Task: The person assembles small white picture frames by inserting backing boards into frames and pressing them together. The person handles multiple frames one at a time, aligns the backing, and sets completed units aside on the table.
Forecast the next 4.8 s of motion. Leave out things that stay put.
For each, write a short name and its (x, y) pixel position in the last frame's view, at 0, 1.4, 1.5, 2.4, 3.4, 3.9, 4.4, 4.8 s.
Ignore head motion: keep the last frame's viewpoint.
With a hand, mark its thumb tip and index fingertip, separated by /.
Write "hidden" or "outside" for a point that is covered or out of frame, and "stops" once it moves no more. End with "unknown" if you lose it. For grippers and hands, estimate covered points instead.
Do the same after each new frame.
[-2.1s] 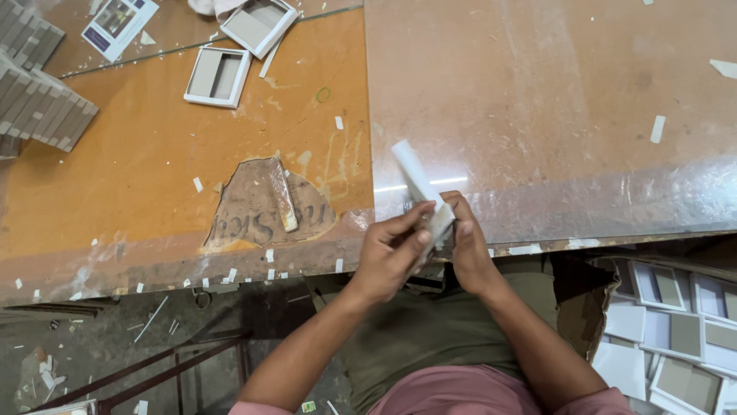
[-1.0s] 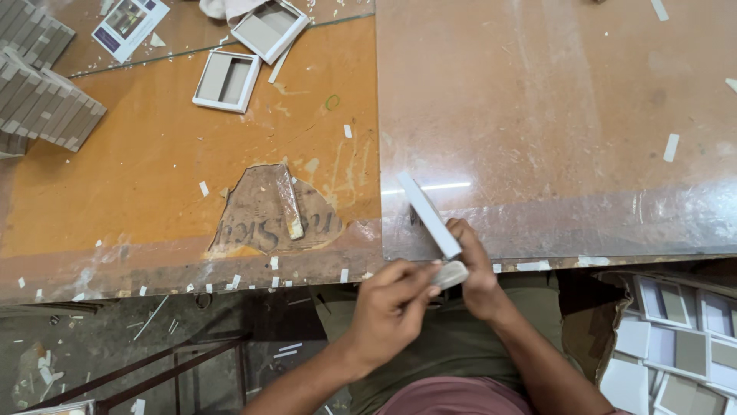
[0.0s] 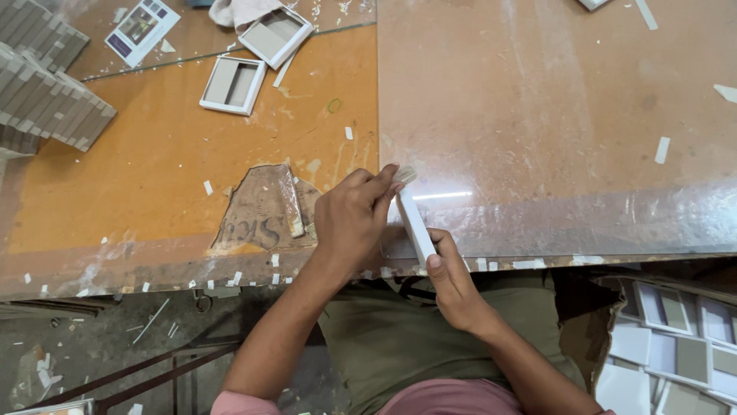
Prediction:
flat translucent smoothing stick: (391, 184) (418, 234) (417, 228) (380, 194) (426, 204) (384, 205) (377, 290) (414, 311)
white box frame with grey interior: (415, 225) (399, 197) (395, 204) (427, 206) (422, 202) (417, 206) (440, 168) (719, 261)
left hand: (395, 187)/(393, 170) (443, 248)/(433, 195) (413, 212)/(410, 200) (375, 204)/(376, 187) (439, 194)/(443, 186) (420, 186)/(421, 181) (378, 276)/(381, 270) (416, 300)/(417, 291)
right hand: (433, 255)/(418, 235) (444, 239)/(419, 209) (446, 240)/(421, 208) (440, 230)/(478, 206) (438, 257)/(486, 174) (442, 258)/(479, 176) (584, 199)/(467, 186) outside/(698, 275)

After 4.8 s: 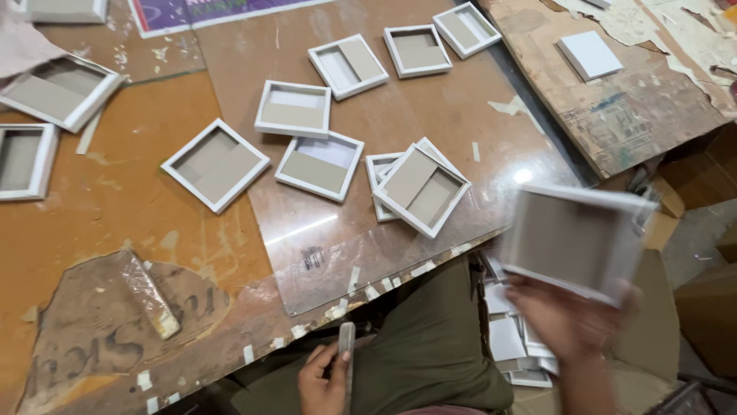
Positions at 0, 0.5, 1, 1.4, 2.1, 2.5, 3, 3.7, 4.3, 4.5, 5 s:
flat translucent smoothing stick: (346, 363) (352, 338) (380, 216) (351, 242) (327, 252) (269, 267) (275, 222) (266, 238) (265, 315) (269, 264) (310, 243)
white box frame with grey interior: (572, 242) (545, 333) stops
white box frame with grey and white interior: (319, 163) (319, 163) (361, 176) (324, 196) (318, 196) (303, 205) (330, 227) (324, 243) (329, 251) (325, 259) (321, 264)
white box frame with grey interior: (423, 189) (423, 189) (465, 219) (448, 164) hidden hidden hidden hidden hidden hidden hidden
left hand: (345, 350)/(343, 341) (365, 333)/(363, 327) (390, 205)/(389, 200) (363, 225)/(353, 213) (326, 241)/(310, 230) (281, 270)/(256, 261) (268, 231)/(271, 208) (264, 247)/(267, 232) (255, 325)/(260, 305) (258, 288)/(260, 260) (321, 257)/(310, 227)
right hand: (596, 274)/(539, 254) (453, 283)/(480, 232) (457, 261)/(461, 248) (460, 208)/(459, 193) (364, 257)/(346, 220) (319, 263)/(299, 212) (318, 279)/(327, 225) (341, 290)/(326, 240) (348, 290)/(323, 248) (352, 296)/(324, 257) (343, 305)/(331, 257)

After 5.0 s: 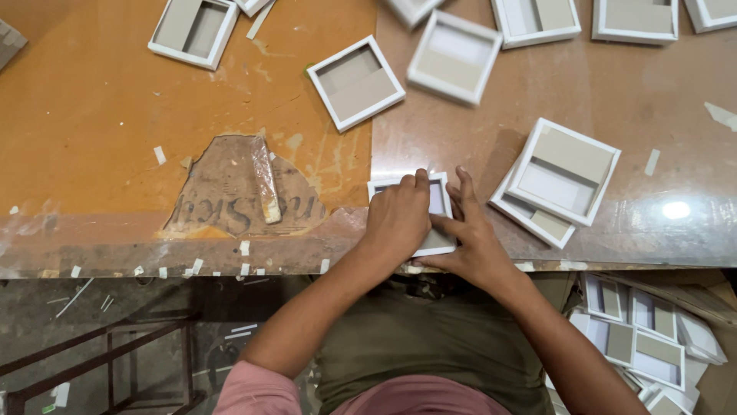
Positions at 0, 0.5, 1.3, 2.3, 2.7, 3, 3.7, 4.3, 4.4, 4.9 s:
flat translucent smoothing stick: (409, 190) (412, 189) (356, 181) (352, 185) (352, 187) (351, 192) (422, 273) (436, 240) (425, 226) (340, 138)
white box frame with grey and white interior: (412, 214) (408, 208) (413, 209) (411, 207) (413, 204) (416, 205) (445, 210) (406, 197) (411, 208) (399, 208)
left hand: (416, 208)/(415, 174) (421, 201)/(433, 184) (398, 174)/(379, 165) (398, 175)/(378, 169) (400, 174)/(378, 167) (406, 183)/(377, 169) (454, 263)/(477, 243) (428, 254)/(445, 227) (416, 237)/(434, 208) (361, 147)/(361, 141)
right hand: (421, 263)/(426, 212) (429, 254)/(469, 168) (425, 173)/(437, 181) (442, 199)/(450, 208) (429, 248)/(437, 215) (376, 258)/(387, 215) (496, 265)/(440, 195) (438, 245)/(423, 227) (439, 254)/(420, 218) (422, 252)/(413, 230)

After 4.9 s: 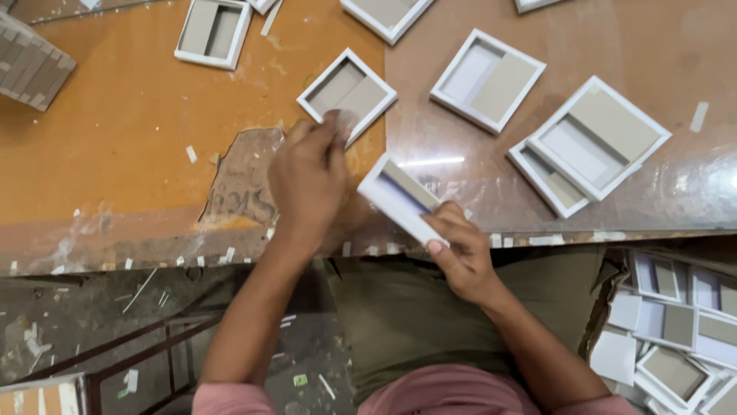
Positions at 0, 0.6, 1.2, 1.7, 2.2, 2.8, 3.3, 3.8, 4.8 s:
flat translucent smoothing stick: (332, 138) (436, 233) (421, 228) (374, 188) (363, 168) (395, 213) (370, 260) (458, 164) (402, 238)
white box frame with grey and white interior: (405, 202) (416, 191) (413, 196) (407, 195) (409, 188) (417, 188) (578, 212) (656, 229) (656, 229)
white box frame with grey and white interior: (598, 137) (598, 137) (598, 137) (598, 137) (598, 137) (598, 137) (598, 137) (519, 162) (416, 171)
left hand: (352, 145)/(353, 139) (425, 243)/(435, 215) (419, 236)/(422, 218) (390, 176)/(404, 157) (399, 154)/(398, 156) (434, 210)/(444, 192) (365, 276)/(373, 250) (447, 169)/(462, 138) (392, 256)/(402, 227)
right hand: (430, 244)/(420, 222) (442, 245)/(426, 228) (437, 241)/(425, 211) (442, 243)/(480, 176) (425, 238)/(445, 151) (436, 239)/(447, 150) (573, 298)/(631, 215) (486, 195)/(480, 178) (413, 233)/(404, 202)

